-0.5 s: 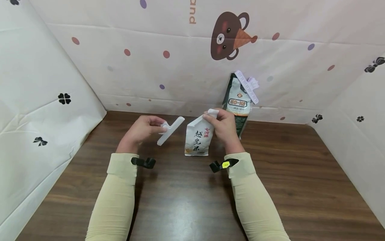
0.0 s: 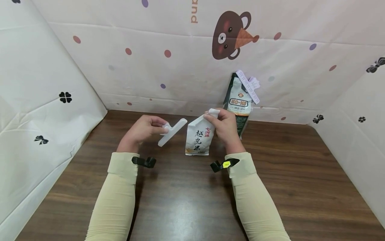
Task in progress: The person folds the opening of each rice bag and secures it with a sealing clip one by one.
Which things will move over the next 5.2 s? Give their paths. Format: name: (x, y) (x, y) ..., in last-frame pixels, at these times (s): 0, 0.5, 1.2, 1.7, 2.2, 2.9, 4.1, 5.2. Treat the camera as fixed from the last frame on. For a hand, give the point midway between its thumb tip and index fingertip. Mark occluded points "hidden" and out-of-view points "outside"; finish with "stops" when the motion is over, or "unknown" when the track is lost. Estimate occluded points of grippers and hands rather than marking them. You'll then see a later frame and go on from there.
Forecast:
white sealing clip: (171, 132) (172, 133) (174, 133) (176, 133) (178, 134) (180, 133) (184, 131) (186, 129)
left hand: (168, 129) (169, 130) (171, 130) (173, 130) (175, 130) (178, 129) (182, 127) (183, 125)

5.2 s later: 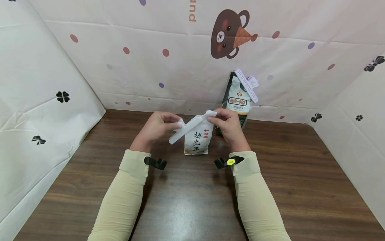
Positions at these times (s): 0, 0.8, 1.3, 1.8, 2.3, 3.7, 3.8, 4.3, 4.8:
white sealing clip: (185, 129) (187, 128) (187, 127) (188, 126) (190, 124) (191, 120) (191, 120) (186, 113) (180, 102)
small white rice bag: (199, 135) (198, 135) (198, 135) (198, 135) (198, 134) (199, 132) (199, 131) (194, 125) (188, 113)
left hand: (182, 124) (184, 123) (185, 122) (186, 121) (188, 119) (192, 136) (191, 135) (187, 126) (181, 114)
right hand: (210, 117) (208, 118) (208, 119) (208, 119) (208, 118) (204, 133) (203, 133) (199, 123) (193, 111)

